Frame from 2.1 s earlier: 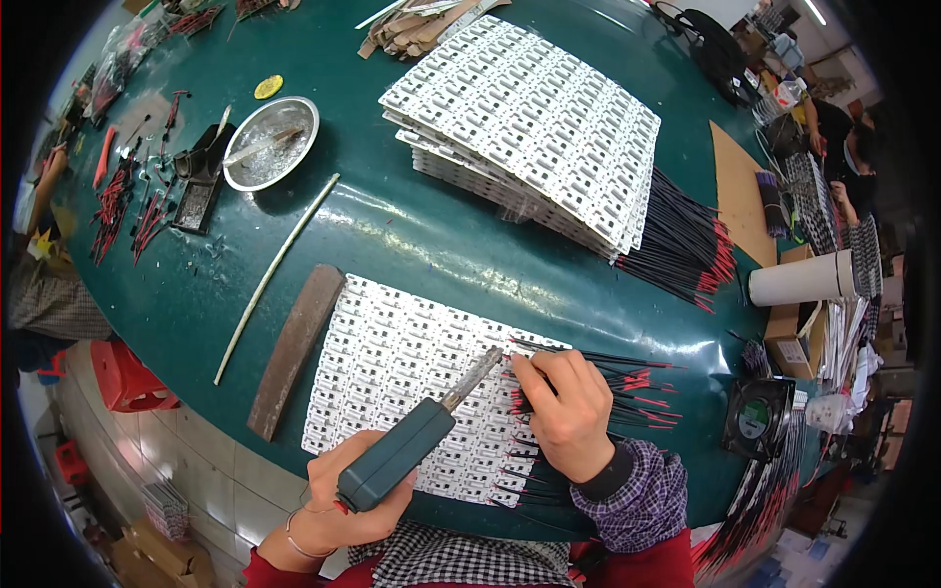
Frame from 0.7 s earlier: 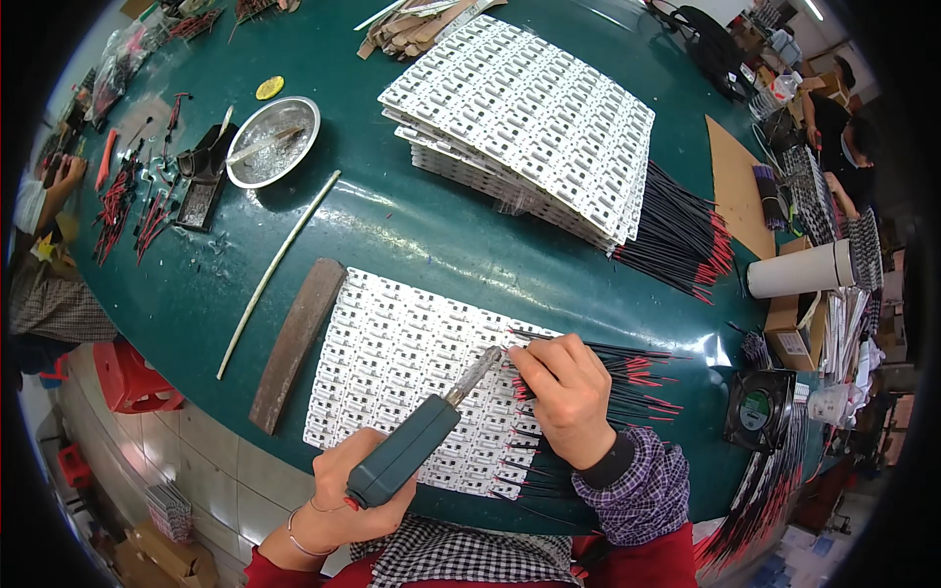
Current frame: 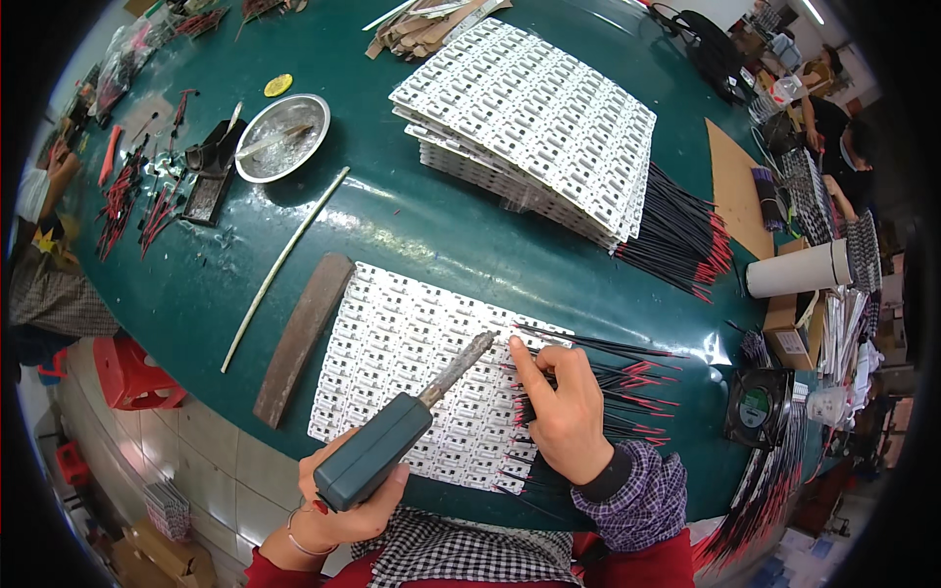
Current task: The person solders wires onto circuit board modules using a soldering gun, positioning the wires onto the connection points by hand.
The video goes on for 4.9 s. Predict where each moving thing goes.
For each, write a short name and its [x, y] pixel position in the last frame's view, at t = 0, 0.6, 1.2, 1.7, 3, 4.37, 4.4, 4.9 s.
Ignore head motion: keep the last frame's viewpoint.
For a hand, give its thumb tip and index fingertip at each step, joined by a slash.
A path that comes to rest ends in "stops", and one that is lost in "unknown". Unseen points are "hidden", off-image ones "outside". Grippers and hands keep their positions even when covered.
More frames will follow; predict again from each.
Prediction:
dark green soldering gun: [388, 437] [402, 442] [412, 441] [403, 446] [381, 451] [405, 458] [406, 458] [400, 462]
left hand: [399, 470]/[393, 443] [405, 474]/[401, 449] [411, 473]/[407, 455] [406, 473]/[401, 460] [397, 487]/[387, 466] [404, 487]/[400, 467] [405, 487]/[401, 468] [402, 488]/[397, 475]
right hand: [533, 392]/[517, 342] [533, 394]/[518, 365] [526, 391]/[513, 364] [521, 390]/[515, 365] [545, 402]/[528, 371] [521, 405]/[512, 380] stops

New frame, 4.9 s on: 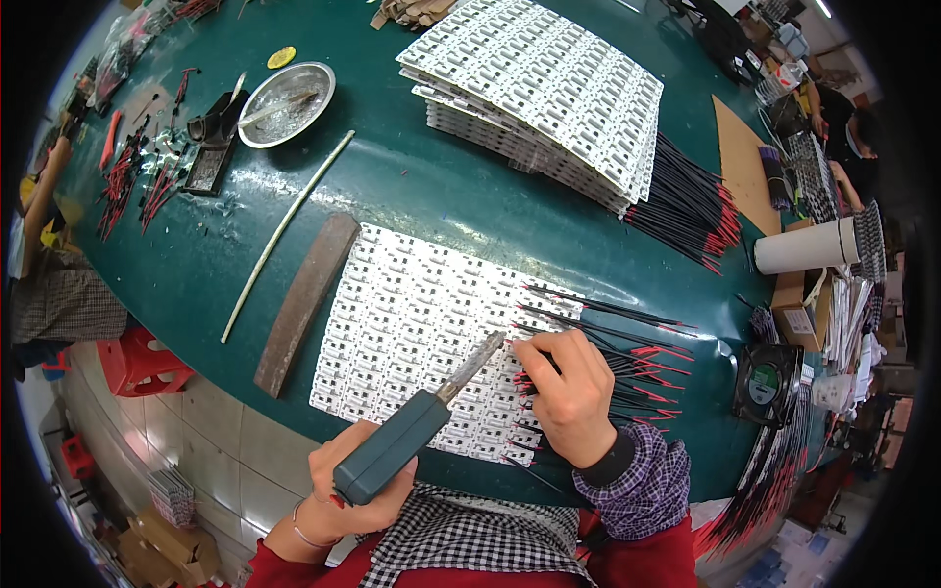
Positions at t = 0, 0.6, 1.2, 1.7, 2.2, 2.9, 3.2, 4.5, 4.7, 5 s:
dark green soldering gun: [406, 432] [411, 434] [383, 440] [382, 438] [397, 440] [410, 446] [400, 448] [383, 453] stops
bunch of black wires with red tips: [612, 367] [614, 357] [615, 361] [608, 388] [610, 404] [608, 399] [608, 399] [623, 404] [599, 409] [602, 410]
left hand: [408, 460]/[403, 446] [407, 464]/[403, 443] [397, 474]/[390, 443] [395, 472]/[388, 440] [402, 478]/[395, 446] [405, 474]/[401, 453] [404, 474]/[400, 460] [395, 484]/[385, 457] stops
right hand: [530, 371]/[523, 345] [549, 360]/[525, 345] [547, 366]/[527, 344] [539, 386]/[519, 336] [535, 390]/[517, 359] [543, 396]/[518, 360] [542, 395]/[519, 360] [541, 400]/[522, 367] [535, 403]/[515, 356] [528, 404]/[509, 373]

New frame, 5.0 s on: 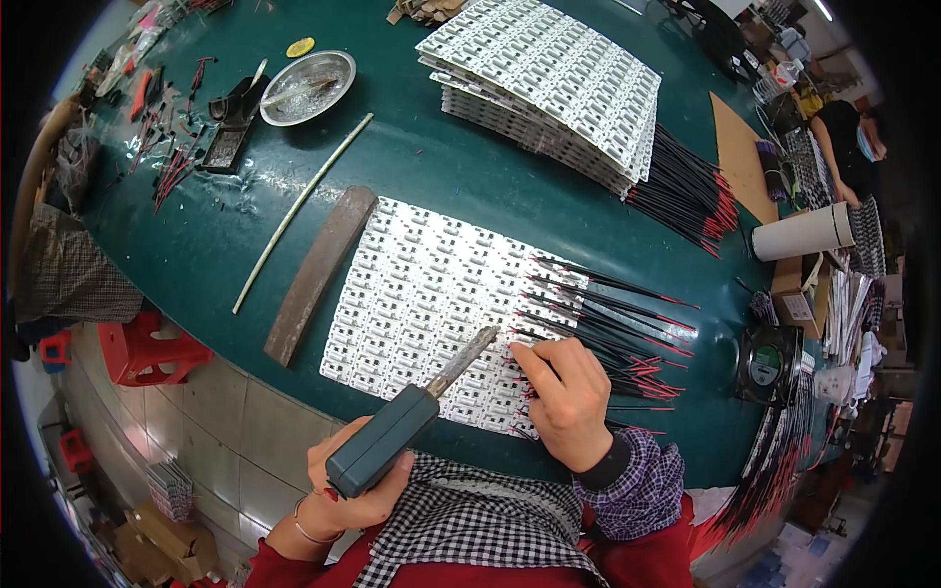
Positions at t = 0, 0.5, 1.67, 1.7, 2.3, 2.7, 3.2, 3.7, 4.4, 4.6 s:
dark green soldering gun: [397, 425] [408, 430] [413, 437] [413, 437] [381, 437] [390, 438] [406, 447] [395, 449] [407, 451] [391, 453]
left hand: [405, 462]/[396, 430] [408, 460]/[406, 432] [409, 466]/[404, 440] [408, 467]/[405, 442] [395, 470]/[388, 442] [398, 474]/[392, 448] [406, 474]/[402, 450] [401, 477]/[397, 461] [406, 478]/[401, 460] [400, 483]/[394, 461]
right hand: [536, 377]/[518, 344] [526, 378]/[517, 349] [539, 377]/[515, 351] [538, 377]/[516, 351] [542, 390]/[529, 352] [532, 393]/[512, 358] [526, 392]/[514, 369] [522, 393]/[514, 367] [535, 387]/[515, 366] [535, 389]/[515, 367]

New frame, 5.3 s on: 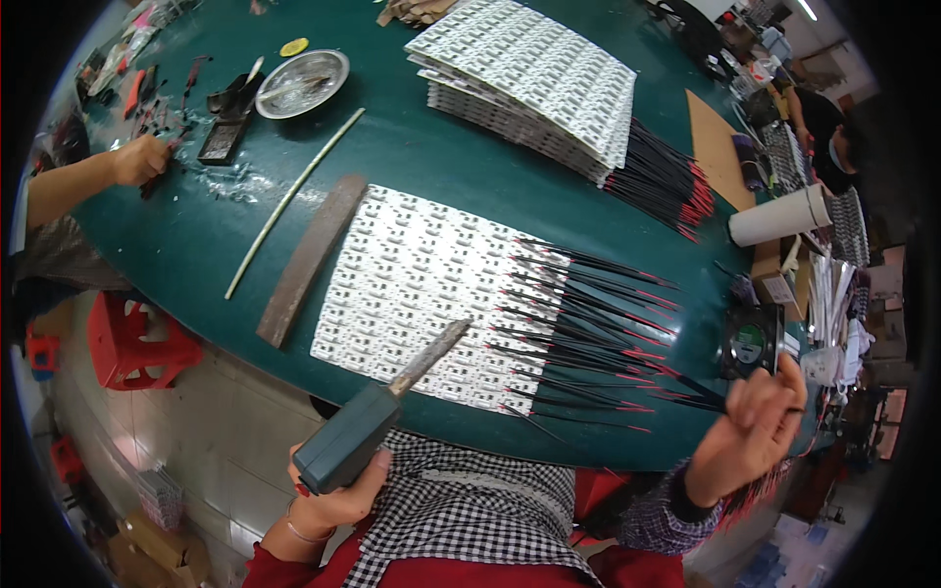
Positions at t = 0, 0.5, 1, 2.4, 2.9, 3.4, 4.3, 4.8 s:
dark green soldering gun: [363, 423] [357, 427] [360, 436] [384, 448] [396, 446] [363, 453] [377, 454] [386, 458]
bunch of black wires with red tips: [697, 391] [714, 401] [579, 390] [582, 390] [586, 385] [584, 384] [574, 397] [571, 396]
left hand: [386, 459]/[375, 437] [383, 458]/[376, 447] [378, 471]/[368, 450] [391, 472]/[381, 449] [394, 476]/[386, 449] [382, 484]/[374, 460] [388, 487]/[377, 461] [390, 484]/[383, 464]
right hand: [779, 390]/[776, 349] [688, 396]/[689, 350] [516, 386]/[493, 357] [519, 386]/[499, 358] [518, 382]/[499, 359] [518, 385]/[500, 360] [507, 397]/[492, 374] [501, 401]/[488, 378]

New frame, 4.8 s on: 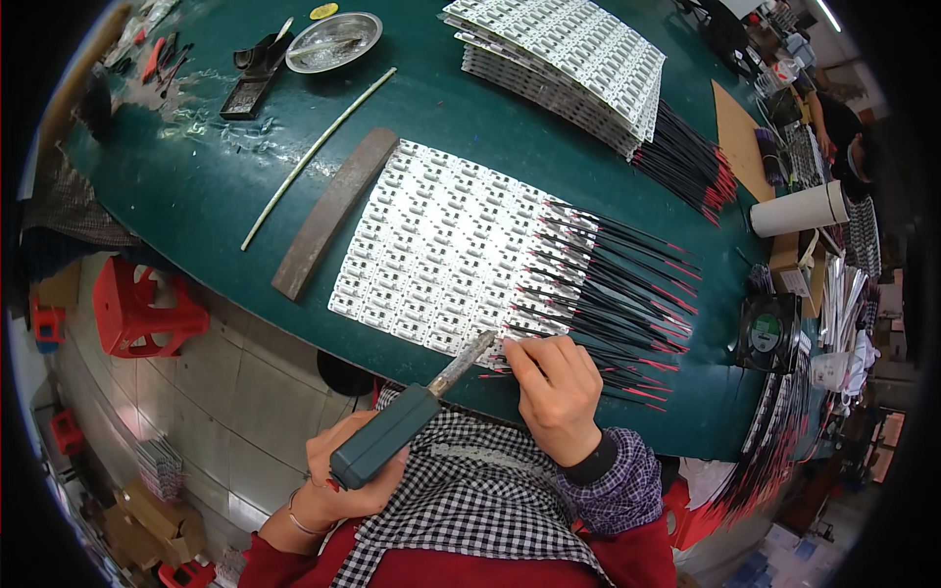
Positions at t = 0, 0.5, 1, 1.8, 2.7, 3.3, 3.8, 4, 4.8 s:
dark green soldering gun: [398, 423] [403, 426] [396, 429] [409, 434] [387, 437] [403, 443] [393, 446] stops
left hand: [401, 451]/[396, 430] [402, 454]/[398, 425] [400, 454]/[393, 437] [402, 461]/[396, 439] [392, 466]/[385, 440] [397, 467]/[391, 449] [396, 469]/[390, 447] stops

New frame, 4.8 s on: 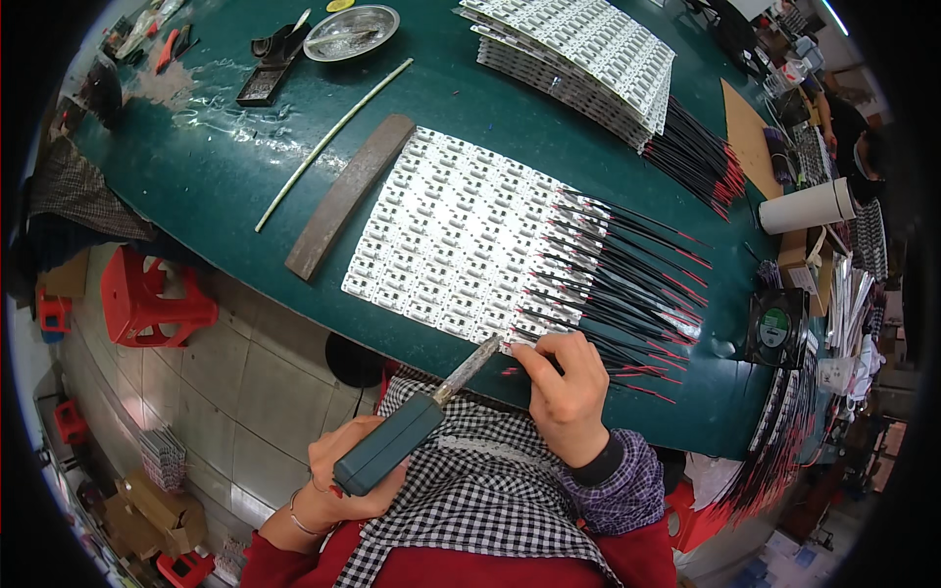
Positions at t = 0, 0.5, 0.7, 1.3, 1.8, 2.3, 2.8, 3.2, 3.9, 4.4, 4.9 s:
dark green soldering gun: [403, 431] [409, 432] [386, 434] [200, 159] [286, 77] [307, 188] [411, 262] [456, 279] [470, 282] [458, 285] [467, 289]
white circuit board panel: [479, 244] [479, 244] [479, 244] [479, 244] [473, 235] [503, 249] [506, 260] [503, 247] stops
bunch of black wires with red tips: [607, 372] [605, 373] [608, 370] [635, 286] [561, 258] [637, 264] [643, 264] [646, 261] stops
left hand: [400, 459]/[394, 434] [402, 461]/[394, 437] [395, 462]/[388, 440] [257, 190]/[225, 145] [307, 112]/[296, 112] [336, 249]/[313, 192] [435, 311]/[420, 272] [453, 318]/[453, 287] [462, 318]/[463, 288] [453, 321]/[453, 299] [454, 326]/[453, 300]
right hand: [533, 365]/[519, 345] [528, 368]/[517, 347] [529, 368]/[518, 344] [572, 303]/[539, 226] [498, 279]/[475, 227] [566, 275]/[537, 209] [577, 241]/[559, 207] [575, 245]/[563, 213] [572, 242]/[565, 212] [571, 241]/[566, 212] [580, 241]/[564, 215]

